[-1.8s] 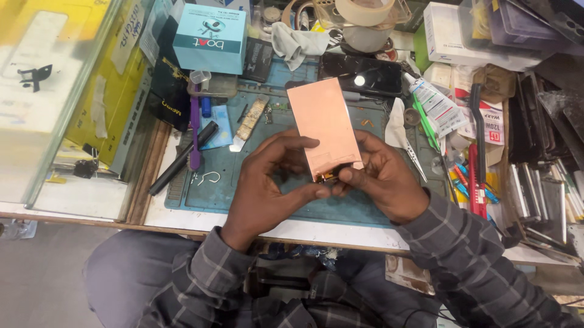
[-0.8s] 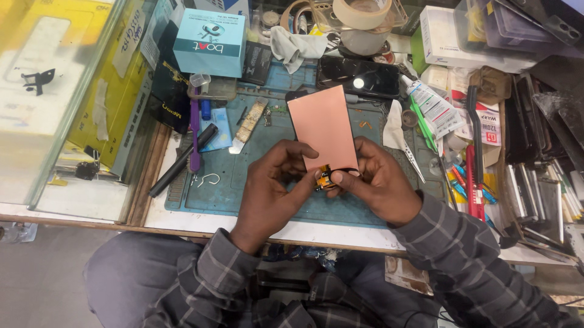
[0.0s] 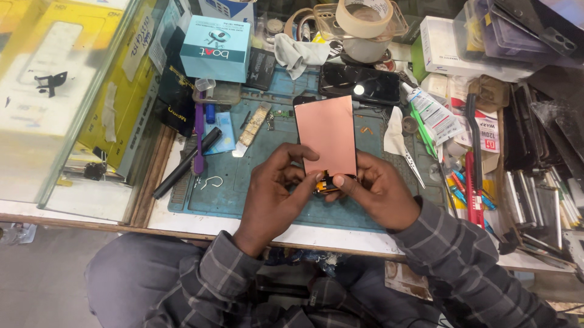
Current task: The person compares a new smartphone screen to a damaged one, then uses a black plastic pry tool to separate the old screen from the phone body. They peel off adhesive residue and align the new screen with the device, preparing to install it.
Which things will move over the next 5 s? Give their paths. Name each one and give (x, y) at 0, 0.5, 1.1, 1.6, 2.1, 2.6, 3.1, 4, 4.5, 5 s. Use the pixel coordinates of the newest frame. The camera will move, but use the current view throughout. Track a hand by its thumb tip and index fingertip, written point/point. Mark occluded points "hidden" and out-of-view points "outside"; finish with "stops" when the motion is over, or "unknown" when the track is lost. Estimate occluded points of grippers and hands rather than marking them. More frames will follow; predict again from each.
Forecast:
copper-backed phone screen with flex cable: (326, 142) (326, 142) (318, 139) (295, 142) (299, 149) (298, 149) (319, 152) (327, 160) (338, 146) (328, 138)
thin black screen panel: hidden hidden (352, 163) (336, 151) (339, 151) (345, 147) (351, 144) stops
left hand: (319, 176)/(316, 157) (316, 174)/(312, 167) (307, 166)/(287, 119) (291, 167)/(265, 112) (288, 169)/(282, 129) (287, 165)/(270, 119) (304, 175)/(307, 122) (308, 162)/(323, 161) (329, 194)/(329, 154) (314, 179)/(311, 142)
right hand: (338, 178)/(325, 166) (337, 178)/(324, 168) (354, 161)/(351, 150) (350, 189)/(362, 154) (350, 181)/(357, 136) (354, 163)/(357, 140) (325, 199)/(320, 179) (342, 183)/(346, 163) (334, 185)/(339, 173) (347, 170)/(358, 131)

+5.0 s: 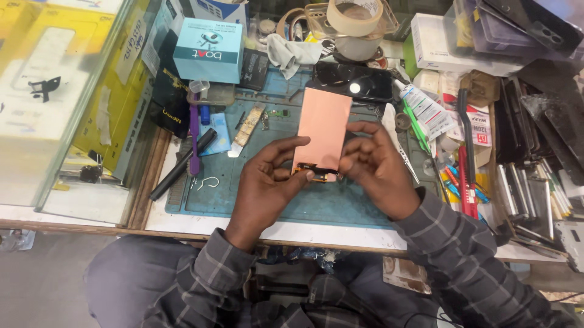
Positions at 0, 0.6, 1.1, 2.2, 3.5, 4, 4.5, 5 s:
copper-backed phone screen with flex cable: (322, 133) (333, 143) (335, 153) (306, 155) (302, 175) stops
thin black screen panel: (344, 139) (344, 139) (344, 139) (345, 142) (327, 131) stops
metal tweezers: (405, 160) (405, 160) (405, 160) (405, 160) (405, 160) (411, 144) (425, 104) (355, 157)
left hand: (309, 175)/(305, 138) (315, 176)/(302, 127) (320, 182)/(315, 172) (301, 178)/(268, 115) (327, 210)/(315, 189) (319, 197)/(315, 183) (317, 187)/(319, 174) (312, 190)/(320, 183)
right hand: (342, 165)/(352, 126) (328, 183)/(331, 147) (330, 189)/(329, 165) (352, 171)/(361, 135) (435, 115)/(439, 114) (419, 160)/(416, 134) (425, 125)/(419, 88) (347, 174)/(347, 167)

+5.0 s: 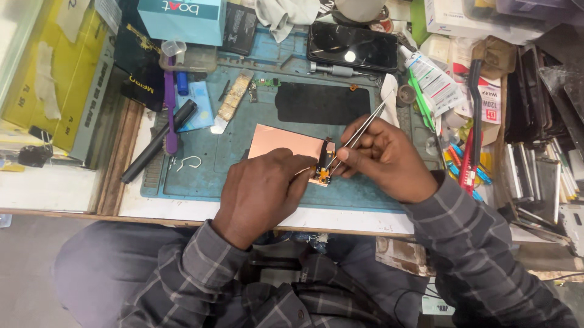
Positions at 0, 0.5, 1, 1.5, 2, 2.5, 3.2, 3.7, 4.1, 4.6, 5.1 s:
metal tweezers: (356, 136) (346, 132) (340, 132) (340, 130) (332, 130) (333, 130) (333, 131) (333, 132) (333, 131) (335, 130) (346, 133)
right hand: (344, 154)/(344, 145) (330, 150)/(332, 148) (327, 151)/(325, 150) (324, 150)/(324, 149) (320, 149)/(319, 150) (321, 149)/(322, 147) (320, 149)/(321, 149) (321, 149)/(323, 149) (320, 150)/(322, 148) (322, 150)/(325, 147) (331, 152)/(336, 146)

